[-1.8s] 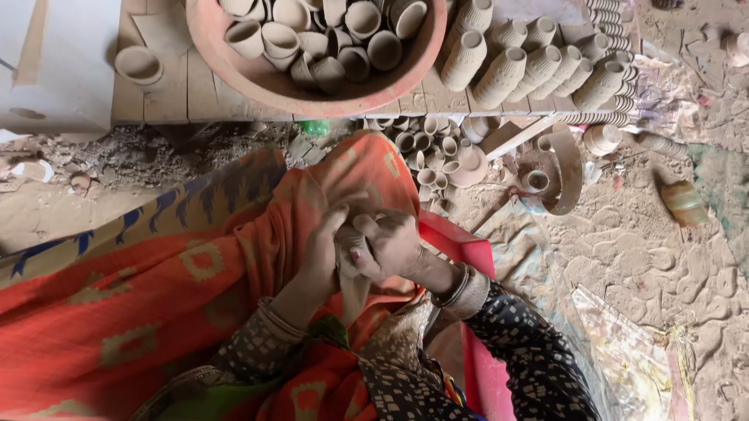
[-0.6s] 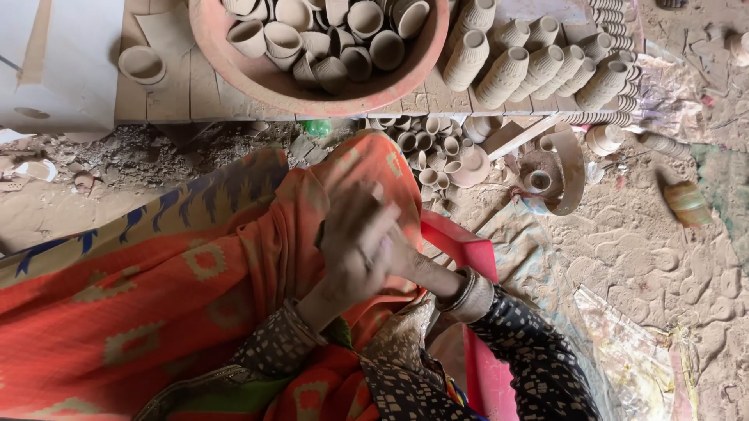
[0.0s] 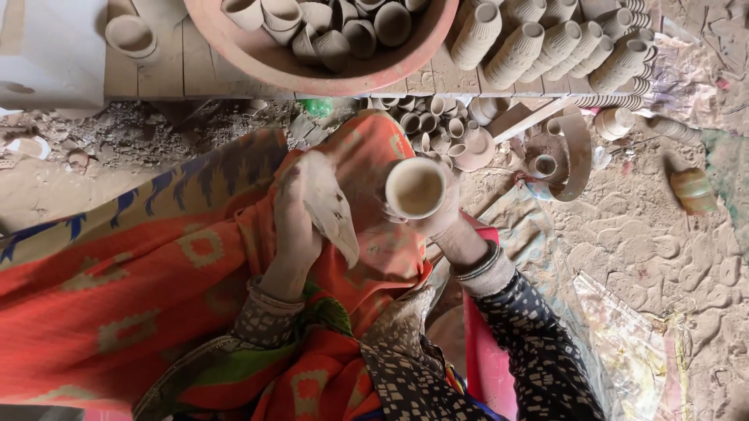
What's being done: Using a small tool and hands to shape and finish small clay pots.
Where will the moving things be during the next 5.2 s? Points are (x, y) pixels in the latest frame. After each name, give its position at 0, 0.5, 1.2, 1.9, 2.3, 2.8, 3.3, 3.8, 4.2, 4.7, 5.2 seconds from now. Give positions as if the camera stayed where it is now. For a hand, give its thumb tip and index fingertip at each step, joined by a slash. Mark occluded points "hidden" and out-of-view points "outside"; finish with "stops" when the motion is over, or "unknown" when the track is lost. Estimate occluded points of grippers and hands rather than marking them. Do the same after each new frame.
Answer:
small ribbed clay cup: (415, 188) (417, 178) (413, 174) (412, 163) (413, 166) (410, 166) (423, 168) (389, 179) (396, 177) (387, 184) (383, 200)
dusty piece of sandpaper: (329, 210) (330, 202) (308, 171) (360, 195) (345, 192) (324, 172) (336, 170) (379, 206) (328, 177) (360, 179) (379, 197)
left hand: (293, 172)/(308, 159) (314, 177)/(317, 157) (355, 192)/(364, 159) (411, 215)/(420, 183) (405, 206)/(414, 177) (373, 179)/(382, 152) (335, 182)/(323, 138) (382, 225)/(392, 211) (369, 185)/(389, 165) (381, 210)/(390, 184) (384, 221)/(390, 214)
right hand: (427, 180)/(396, 181) (440, 145)/(403, 162) (430, 143)/(406, 145) (445, 141)/(421, 139) (449, 145)/(421, 139) (440, 145)/(418, 141) (443, 133)/(405, 154) (398, 166)/(381, 167) (416, 149)/(398, 150) (397, 158)/(366, 168) (387, 169)/(371, 182)

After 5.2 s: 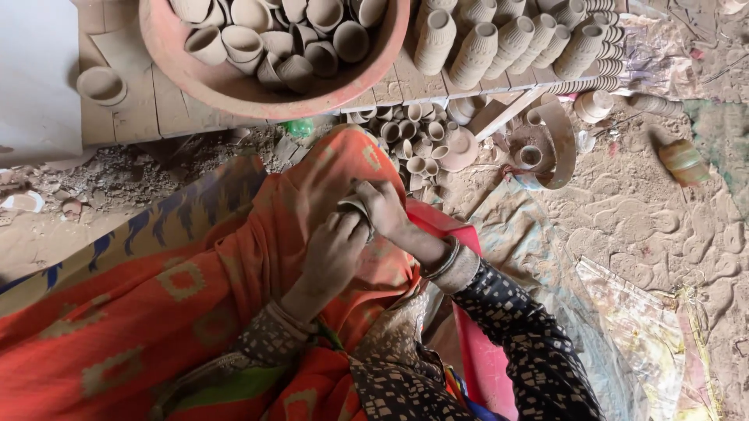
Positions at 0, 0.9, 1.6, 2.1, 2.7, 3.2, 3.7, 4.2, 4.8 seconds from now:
small ribbed clay cup: (360, 210) (364, 204) (358, 201) (361, 194) (359, 191) (380, 175) (390, 166) (327, 191) (388, 135)
dusty piece of sandpaper: (353, 209) (360, 224) (301, 204) (360, 228) (281, 198) (342, 231) (299, 211) (327, 217) (245, 207)
left hand: (363, 231)/(366, 223) (356, 222)/(358, 222) (354, 227)/(353, 215) (359, 219)/(364, 216) (346, 214)/(343, 200) (341, 201)/(325, 160) (296, 208)/(300, 187) (293, 174)/(290, 160) (231, 167)/(257, 151)
right hand: (359, 180)/(347, 196) (357, 187)/(348, 190) (360, 167)/(347, 182) (367, 177)/(344, 187) (356, 195)/(344, 187) (389, 146)/(366, 161) (405, 130)/(369, 169) (346, 193)/(336, 159) (380, 145)/(395, 115)

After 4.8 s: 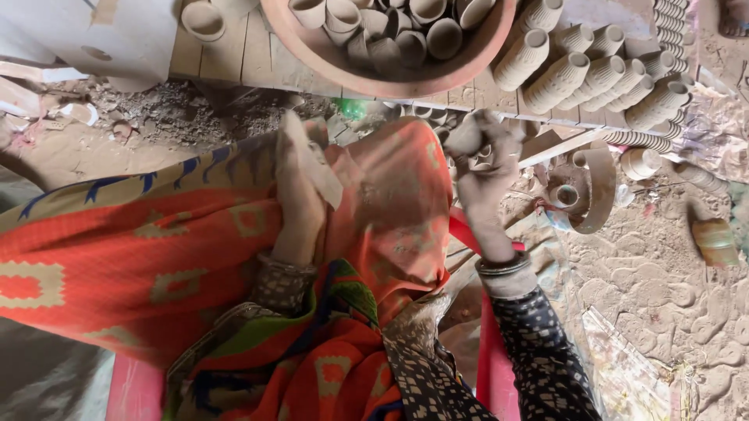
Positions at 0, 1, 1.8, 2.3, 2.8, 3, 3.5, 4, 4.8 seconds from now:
small ribbed clay cup: (466, 139) (459, 178) (439, 170) (420, 177) (403, 183) (395, 187) (397, 196) (397, 197) hidden
dusty piece of sandpaper: (315, 167) (333, 175) (364, 162) (373, 170) (359, 189) (349, 169) (364, 189) (345, 198) (344, 211)
left hand: (316, 125)/(342, 117) (311, 162)/(324, 144) (367, 181)/(369, 143) (444, 220)/(456, 175) (420, 217)/(420, 172) (397, 198)/(392, 151) (398, 209)/(416, 167) (404, 209)/(405, 166) (414, 224)/(406, 176)
right hand: (453, 147)/(480, 122) (481, 144)/(439, 162) (460, 148)/(426, 144) (441, 154)/(411, 151) (410, 165)/(383, 161) (408, 158)/(382, 170) (407, 161)/(380, 175) (401, 167)/(375, 169) (383, 188)/(362, 168)

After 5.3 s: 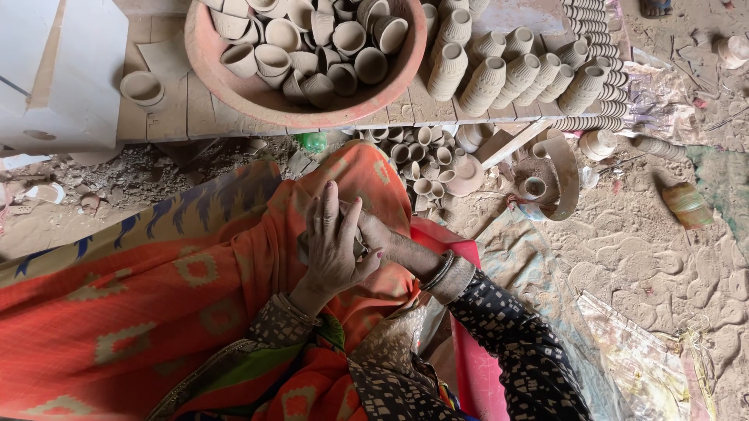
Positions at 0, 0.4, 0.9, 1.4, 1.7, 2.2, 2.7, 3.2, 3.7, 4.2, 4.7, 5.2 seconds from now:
dusty piece of sandpaper: (304, 244) (305, 247) (355, 273) (310, 244) (311, 243) (351, 277) (313, 233) (333, 251) (348, 265) (356, 235) (311, 254) (334, 268)
left hand: (379, 249)/(356, 199) (373, 245)/(365, 206) (319, 212)/(321, 196) (360, 245)/(361, 217) (363, 252)/(363, 222) (320, 222)/(324, 201) (367, 246)/(377, 222) (353, 218)/(339, 179) (326, 219)/(332, 192) (348, 230)/(354, 203) (381, 248)/(384, 215) (316, 209)/(334, 195)
right hand: (344, 223)/(334, 210) (340, 227)/(336, 217) (335, 233)/(330, 217) (341, 257)/(330, 240) (342, 253)/(338, 239) (339, 237)/(342, 236) (350, 250)/(344, 242) (355, 219)/(342, 228) (338, 229)/(338, 216) (340, 245)/(340, 234) (341, 239)/(341, 231) (333, 250)/(341, 237)

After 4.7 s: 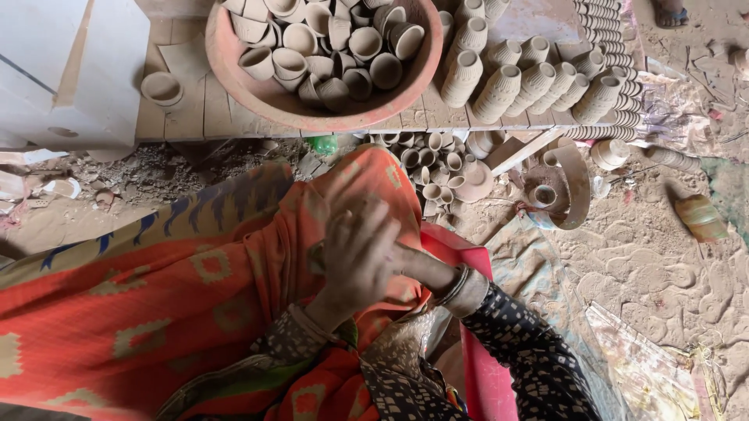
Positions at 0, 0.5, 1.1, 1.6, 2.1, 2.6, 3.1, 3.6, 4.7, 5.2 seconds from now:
small ribbed clay cup: (348, 241) (346, 244) (347, 239) (363, 226) (378, 214) (364, 202) (376, 194) (413, 199) (349, 213) (350, 215)
dusty piece of sandpaper: (318, 256) (342, 271) (346, 272) (336, 253) (327, 235) (352, 238) (297, 225) (300, 227) (342, 231) (339, 224)
left hand: (387, 251)/(391, 219) (324, 212)/(342, 199) (323, 208)/(338, 195) (360, 222)/(367, 196) (299, 200)/(315, 186) (316, 197)/(333, 172) (271, 191)/(285, 175) (263, 212)/(281, 200) (323, 208)/(334, 192) (323, 207)/(337, 198)
right hand: (348, 242)/(348, 235) (341, 253)/(348, 240) (345, 242)/(338, 234) (353, 239)/(346, 240) (389, 196)/(376, 196) (361, 229)/(363, 197) (387, 227)/(378, 198) (449, 172)/(404, 178) (365, 237)/(353, 221) (363, 245)/(340, 222)

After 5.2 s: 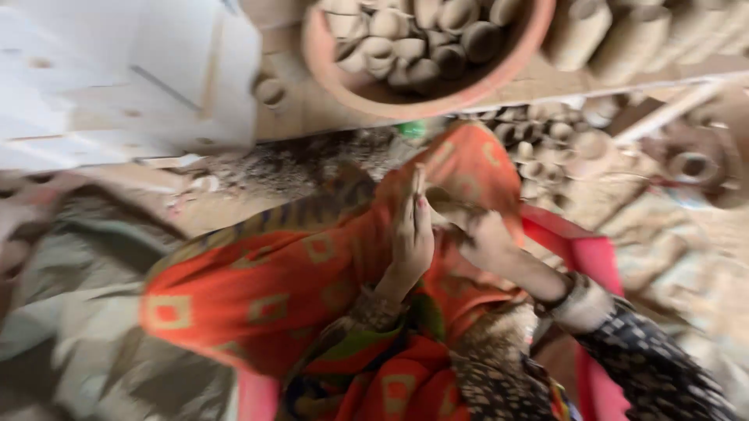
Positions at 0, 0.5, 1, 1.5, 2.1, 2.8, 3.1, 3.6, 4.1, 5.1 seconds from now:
small ribbed clay cup: (445, 207) (447, 204) (449, 201) (467, 186) (429, 232) (463, 193) (471, 190) (474, 190) (481, 178) (477, 192)
dusty piece of sandpaper: (432, 216) (415, 206) (431, 239) (459, 236) (412, 210) (438, 221) (418, 212) (434, 190) (404, 200) (416, 188)
left hand: (417, 199)/(430, 189) (465, 218)/(450, 181) (407, 204)/(429, 195) (431, 209)/(436, 184) (385, 189)/(407, 166) (398, 203)/(427, 171) (398, 204)/(417, 165) (440, 217)/(438, 175) (479, 221)/(458, 183) (468, 207)/(459, 175)
right hand: (458, 238)/(435, 214) (462, 234)/(452, 218) (453, 228)/(446, 211) (457, 222)/(458, 211) (449, 250)/(440, 235) (477, 217)/(468, 193) (486, 215)/(476, 189) (494, 205)/(478, 180) (489, 202)/(480, 181) (478, 206)/(475, 199)

